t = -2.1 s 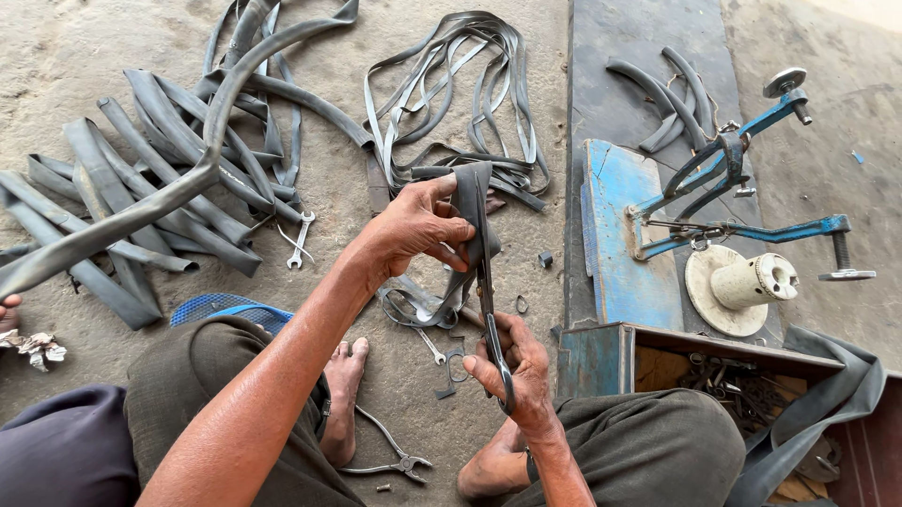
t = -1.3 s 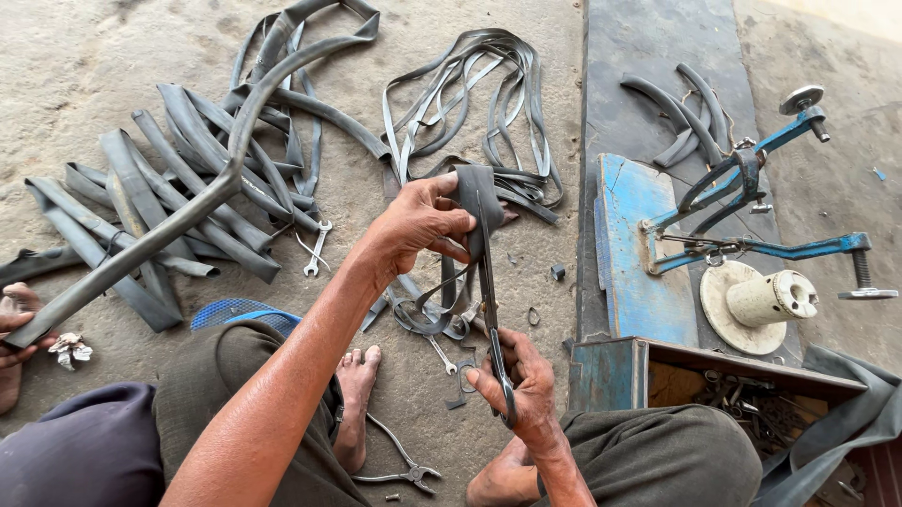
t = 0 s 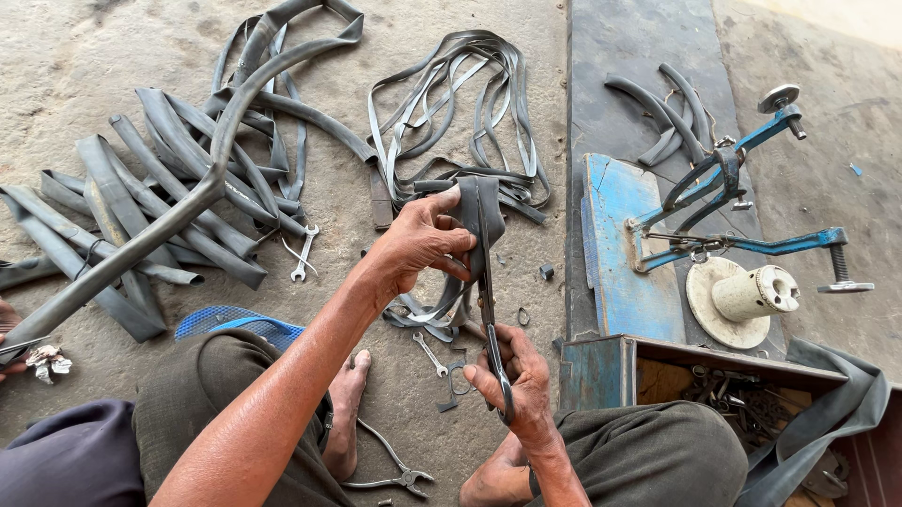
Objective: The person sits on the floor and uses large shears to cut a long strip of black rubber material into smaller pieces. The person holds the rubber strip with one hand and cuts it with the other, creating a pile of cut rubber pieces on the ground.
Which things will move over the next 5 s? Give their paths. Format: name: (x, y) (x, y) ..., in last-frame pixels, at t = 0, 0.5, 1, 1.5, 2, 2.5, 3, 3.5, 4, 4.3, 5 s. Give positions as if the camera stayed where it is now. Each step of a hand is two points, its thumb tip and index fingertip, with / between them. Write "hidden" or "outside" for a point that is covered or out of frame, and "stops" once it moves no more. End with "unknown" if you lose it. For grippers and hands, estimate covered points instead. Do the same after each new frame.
left hand: (474, 240)/(477, 195) (471, 227)/(481, 201) (478, 241)/(475, 186) (472, 236)/(483, 199) (480, 239)/(487, 200) (474, 244)/(475, 196) (464, 228)/(472, 191) (476, 243)/(488, 205) (465, 222)/(472, 198) (469, 239)/(477, 216) (464, 227)/(475, 203)

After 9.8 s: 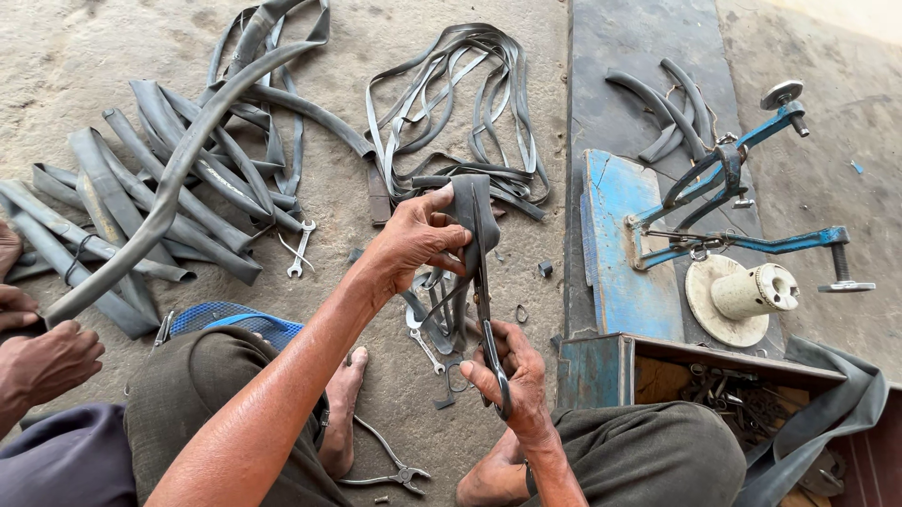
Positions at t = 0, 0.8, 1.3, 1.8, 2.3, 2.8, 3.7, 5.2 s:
left hand: (470, 233)/(464, 192) (460, 223)/(471, 193) (471, 234)/(476, 191) (457, 218)/(465, 189) (471, 234)/(474, 195) (466, 224)/(475, 198) (466, 235)/(466, 193) (468, 224)/(464, 186)

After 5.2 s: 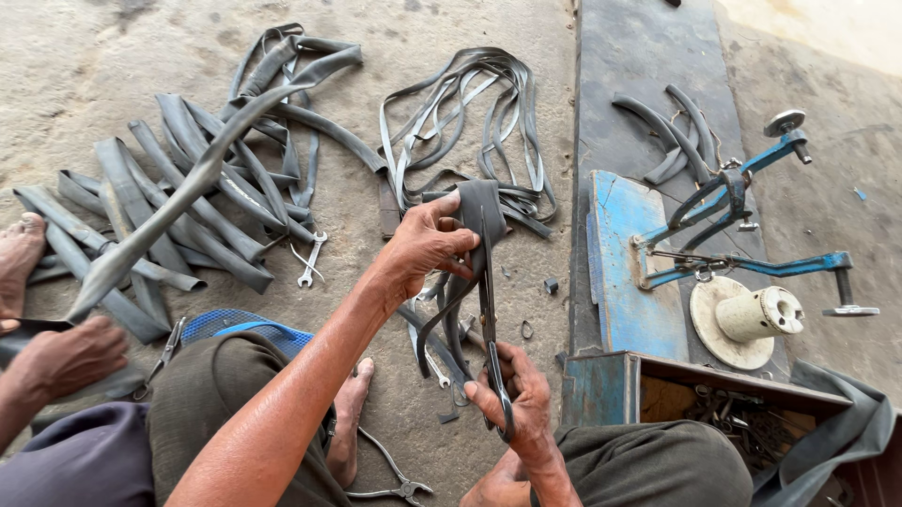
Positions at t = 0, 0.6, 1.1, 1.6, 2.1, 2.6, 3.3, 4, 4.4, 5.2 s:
long black rubber strip: (479, 221) (482, 222) (483, 221) (487, 223) (480, 219) (486, 223) (482, 217) (493, 224) (496, 231) (493, 237)
left hand: (476, 238)/(472, 201) (477, 246)/(476, 208) (480, 242)/(486, 200) (485, 246)/(492, 206) (476, 231)/(481, 196) (483, 242)/(483, 197) (479, 234)/(482, 192) (490, 250)/(481, 195) (494, 254)/(492, 201) (492, 260)/(494, 208)

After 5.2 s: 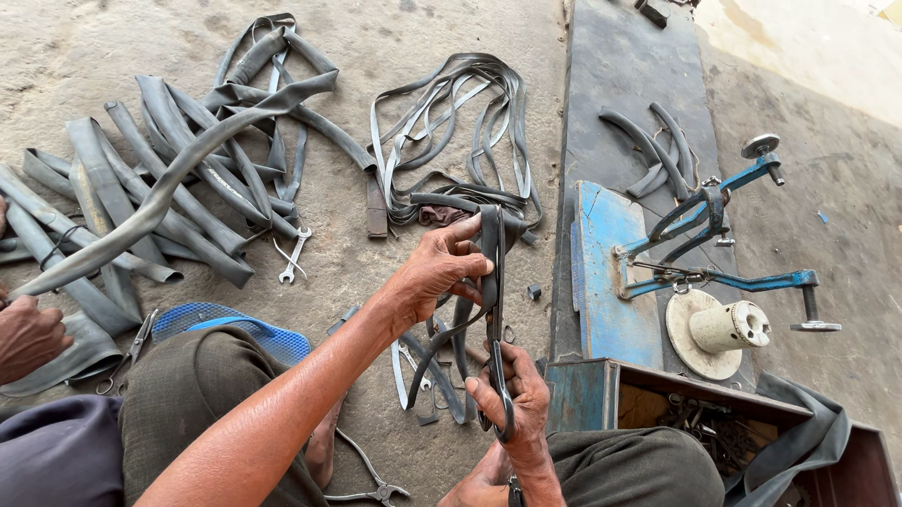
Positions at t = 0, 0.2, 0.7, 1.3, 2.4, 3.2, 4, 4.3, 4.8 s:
large black-handled shears: (496, 327) (496, 325) (499, 321) (574, 298) (785, 348) (854, 411) (797, 489) (819, 489) (839, 468)
long black rubber strip: (490, 242) (493, 244) (495, 251) (502, 279) (620, 376) (636, 408) (653, 440) (665, 434) (687, 444)
left hand: (489, 266)/(493, 214) (490, 267)/(502, 229) (493, 275)/(507, 244) (504, 271)/(527, 252) (485, 7)/(478, 18) (423, 14)/(407, 9) (407, 171)/(394, 174) (520, 105)/(508, 103) (602, 161)/(583, 163)
right hand: (472, 383)/(490, 346) (471, 381)/(490, 346) (473, 379)/(489, 346) (526, 352)/(552, 321) (701, 360)/(728, 354) (770, 415)/(808, 409) (810, 458)/(807, 458) (805, 442)/(829, 433) (795, 443)/(819, 429)

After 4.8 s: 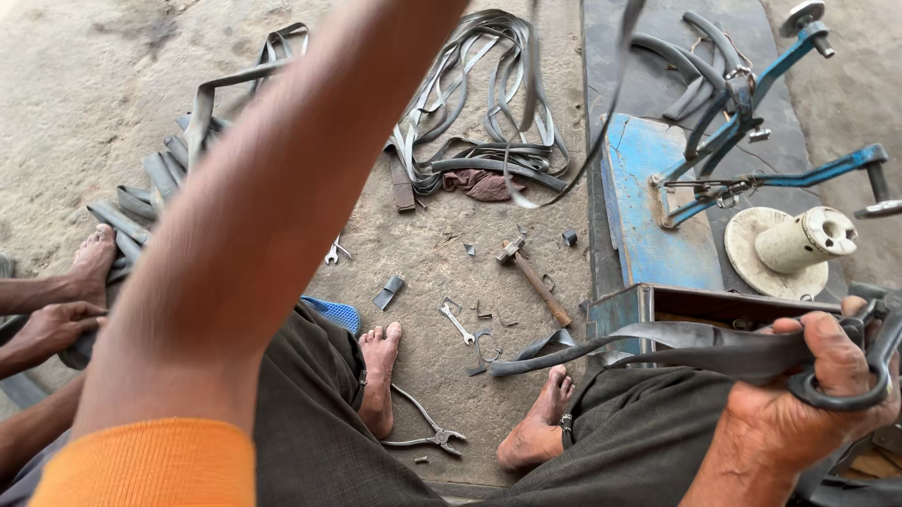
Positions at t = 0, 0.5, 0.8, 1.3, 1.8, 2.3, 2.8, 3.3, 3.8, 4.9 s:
large black-handled shears: (877, 345) (884, 283) (831, 265) (753, 228) (701, 205) (705, 206) (669, 179) (507, 262) (500, 255) (480, 267)
long black rubber strip: (691, 344) (668, 325) (658, 328) (657, 315) (624, 303) (568, 250) (488, 46) (455, 242) (465, 288) (463, 302)
left hand: (557, 67)/(541, 76) (462, 403)/(463, 387) (498, 320)/(493, 323) (644, 330)/(632, 292) (622, 324)/(616, 279) (581, 202)/(588, 191) outside (466, 231)/(457, 213) (464, 286)/(450, 268) (465, 306)/(454, 286)
right hand: (820, 325)/(852, 307) (800, 305)/(835, 287) (760, 292)/(790, 271) (690, 276)/(719, 250) (635, 260)/(666, 242) (652, 246)/(670, 228) (616, 233)/(638, 208) (501, 275)/(494, 278) (486, 269)/(485, 271) (472, 295)/(480, 272)

